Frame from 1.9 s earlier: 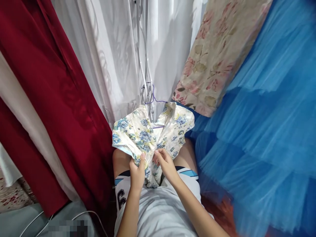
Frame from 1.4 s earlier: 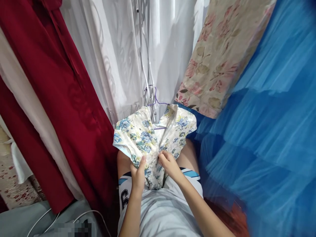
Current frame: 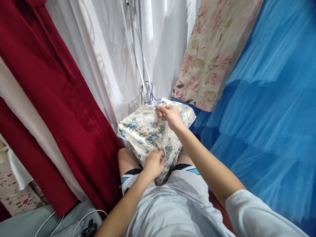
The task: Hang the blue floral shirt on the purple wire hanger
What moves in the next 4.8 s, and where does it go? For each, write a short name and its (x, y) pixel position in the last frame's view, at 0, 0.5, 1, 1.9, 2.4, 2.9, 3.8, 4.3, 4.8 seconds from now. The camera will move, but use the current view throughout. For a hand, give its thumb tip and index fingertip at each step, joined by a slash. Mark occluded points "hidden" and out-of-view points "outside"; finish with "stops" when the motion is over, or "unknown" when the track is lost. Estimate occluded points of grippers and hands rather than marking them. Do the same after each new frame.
blue floral shirt: (156, 136) (155, 139) (161, 140) (162, 163) (171, 150) (159, 146) (147, 144) (148, 143) (155, 145)
purple wire hanger: (154, 102) (154, 102) (154, 102) (154, 102) (154, 102) (154, 102) (154, 111) (155, 111) (157, 109)
left hand: (164, 158)/(166, 156) (151, 105)/(151, 109) (122, 132)/(125, 134) (169, 142)/(171, 142) (158, 154)/(159, 153) (131, 139)/(131, 141) (117, 128)/(121, 127) (138, 113)/(140, 113) (135, 113)/(140, 111)
right hand: (157, 106)/(159, 113) (156, 113)/(158, 117) (152, 130)/(154, 134) (163, 153)/(160, 150) (174, 130)/(171, 128) (167, 122)/(165, 117) (158, 125)/(162, 127) (156, 127)/(160, 131) (176, 120)/(186, 108)

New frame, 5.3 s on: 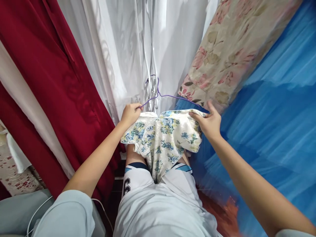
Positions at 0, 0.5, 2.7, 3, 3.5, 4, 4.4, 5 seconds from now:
blue floral shirt: (161, 138) (159, 140) (173, 142) (166, 141) (155, 140) (147, 139) (147, 142) (151, 137)
purple wire hanger: (163, 104) (161, 105) (167, 102) (162, 103) (155, 106) (148, 109) stops
left hand: (138, 111)/(143, 112) (132, 110)/(133, 108) (143, 121)/(134, 101) unknown
right hand: (191, 114)/(207, 104) (190, 118)/(193, 121) (231, 140)/(215, 144) outside/(149, 233) (171, 217)/(148, 207) (163, 154)/(162, 151) (159, 142)/(163, 149) (151, 133)/(156, 140)

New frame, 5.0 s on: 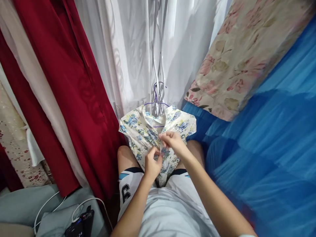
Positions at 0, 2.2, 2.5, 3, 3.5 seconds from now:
blue floral shirt: (157, 140) (167, 165) (184, 162) (176, 148) (164, 148)
left hand: (162, 155)/(161, 157) (172, 144)/(161, 130) (177, 161)/(176, 161) (164, 156)/(157, 160) (134, 145)/(131, 147)
right hand: (157, 136)/(163, 143) (170, 154)/(167, 153) (190, 145)/(193, 150) (191, 110)/(188, 110) (177, 115)/(176, 117)

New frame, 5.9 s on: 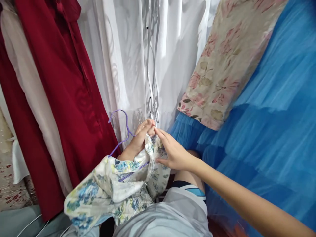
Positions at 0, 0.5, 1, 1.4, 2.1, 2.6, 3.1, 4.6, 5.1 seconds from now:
blue floral shirt: (121, 188) (132, 186) (129, 192) (132, 189) (152, 156) (157, 155) (158, 153) (162, 149) (158, 145)
purple wire hanger: (129, 153) (141, 154) (144, 160) (143, 158) (168, 127) (159, 121) stops
left hand: (152, 122)/(154, 126) (162, 125)/(162, 129) (168, 134)/(171, 141) (165, 131)/(166, 143) unknown
right hand: (157, 159)/(157, 129) (178, 150)/(171, 142) (170, 162)/(168, 149) (172, 164)/(164, 162) (188, 141)/(188, 123) (180, 135)/(176, 116) (166, 169)/(168, 174) (164, 121)/(165, 125) (162, 138)/(164, 142)

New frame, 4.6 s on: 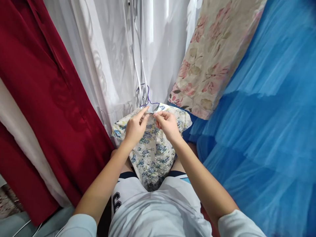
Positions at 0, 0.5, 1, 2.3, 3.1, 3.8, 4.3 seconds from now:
blue floral shirt: (152, 145) (148, 141) (154, 146) (154, 145) (156, 171) (165, 167) (141, 152)
left hand: (149, 121)/(150, 114) (117, 113)/(118, 114) (125, 144)/(124, 142) (134, 141)/(137, 140) (158, 147)/(161, 144) (133, 160)/(132, 161) (117, 135)/(116, 137)
right hand: (154, 116)/(155, 120) (152, 134)/(155, 138) (157, 141)/(158, 147) (163, 143)/(165, 149) (165, 142)/(159, 153) (176, 145)/(178, 146) (154, 128)/(155, 127)

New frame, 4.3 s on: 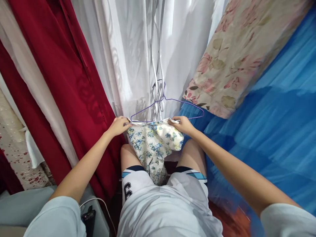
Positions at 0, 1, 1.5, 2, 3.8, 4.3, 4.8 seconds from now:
blue floral shirt: (154, 145) (165, 143) (164, 142) (171, 143) (165, 138) (165, 137) (169, 137)
left hand: (132, 127)/(131, 129) (147, 115)/(145, 115) (145, 114)/(141, 114) (146, 109)/(144, 110) (143, 106)/(144, 107) (126, 116)/(126, 116) (129, 118)/(133, 119)
right hand: (169, 123)/(169, 122) (189, 121)/(191, 117) (191, 121)/(195, 116) (216, 113)/(225, 128) unknown

